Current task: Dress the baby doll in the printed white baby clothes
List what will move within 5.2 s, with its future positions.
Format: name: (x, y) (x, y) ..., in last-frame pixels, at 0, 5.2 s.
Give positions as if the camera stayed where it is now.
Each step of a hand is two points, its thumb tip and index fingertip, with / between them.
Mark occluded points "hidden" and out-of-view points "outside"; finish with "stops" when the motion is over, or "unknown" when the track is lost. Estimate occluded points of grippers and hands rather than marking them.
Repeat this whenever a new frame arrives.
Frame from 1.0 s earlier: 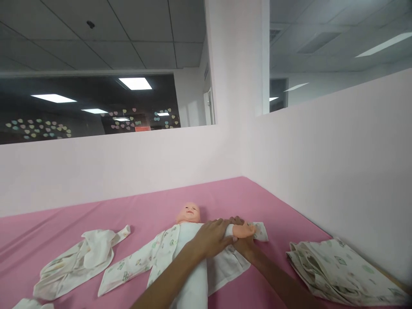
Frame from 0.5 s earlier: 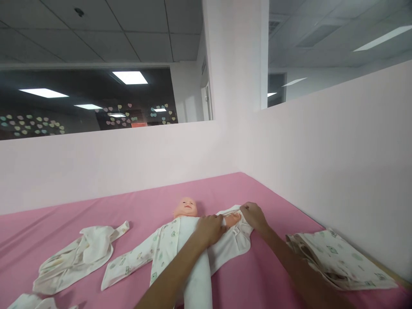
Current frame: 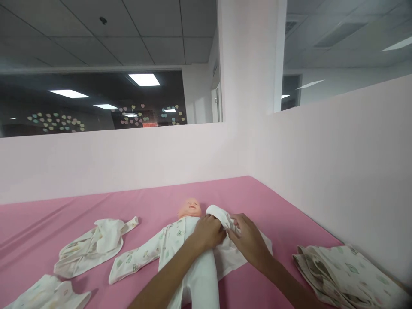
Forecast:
printed white baby shirt: (180, 236) (187, 261)
right hand: (233, 229)/(230, 224) (194, 207)/(196, 209)

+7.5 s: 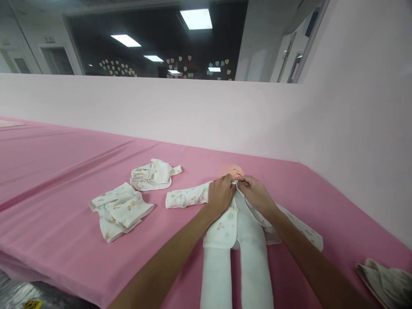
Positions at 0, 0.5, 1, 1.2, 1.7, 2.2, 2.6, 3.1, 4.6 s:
left hand: (231, 183)/(231, 184) (230, 194)/(229, 190) (222, 197)/(226, 190) (223, 194)/(227, 197) (224, 189)/(230, 191) (228, 190)/(230, 186) (230, 191)/(231, 196) (225, 195)/(230, 200) (232, 193)/(235, 190)
right hand: (239, 183)/(233, 180) (244, 197)/(248, 197) (249, 201)/(247, 203) (251, 195)/(248, 199) (246, 191)/(245, 196) (246, 189)/(244, 195) (242, 188)/(240, 192) (238, 190)/(234, 194) (243, 196)/(242, 199)

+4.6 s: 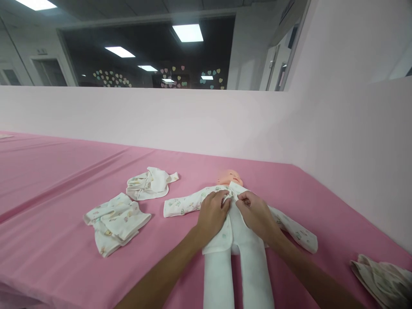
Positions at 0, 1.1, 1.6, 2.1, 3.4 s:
right hand: (240, 200)/(238, 204) (235, 198)/(232, 200) stops

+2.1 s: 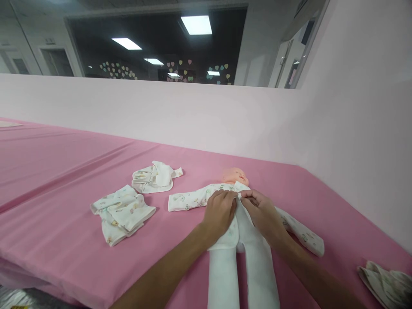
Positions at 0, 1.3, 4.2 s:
printed white baby shirt: (233, 225) (234, 225) (242, 204)
left hand: (231, 198)/(237, 197) (234, 197)/(238, 195) (235, 214)/(235, 207)

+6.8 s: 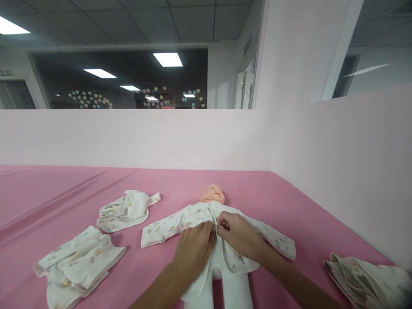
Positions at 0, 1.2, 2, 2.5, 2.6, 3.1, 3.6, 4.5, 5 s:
printed white baby shirt: (214, 233) (203, 246) (199, 240) (197, 235) (196, 234) (196, 232) (196, 233) (229, 223) (229, 224)
left hand: (205, 232)/(210, 239) (206, 213)/(210, 218) (206, 207)/(211, 213) (201, 205)/(199, 208) (199, 205)/(198, 208) (200, 205)/(195, 205) (195, 206)/(193, 204) (205, 196)/(208, 200) (204, 200)/(205, 203)
right hand: (224, 226)/(224, 231) (220, 209)/(215, 212) (221, 209)/(224, 211) (218, 210)/(218, 213) unknown

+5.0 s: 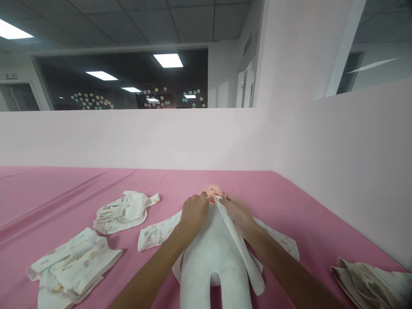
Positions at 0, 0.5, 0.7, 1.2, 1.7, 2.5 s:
left hand: (203, 201)/(204, 204) (207, 206)/(209, 209) (207, 207)/(210, 207) (211, 203)/(216, 206) (205, 210)/(207, 206) (192, 217)/(199, 214)
right hand: (218, 196)/(218, 203) (216, 199)/(214, 204) (216, 200)/(212, 205) (218, 207)/(216, 214) unknown

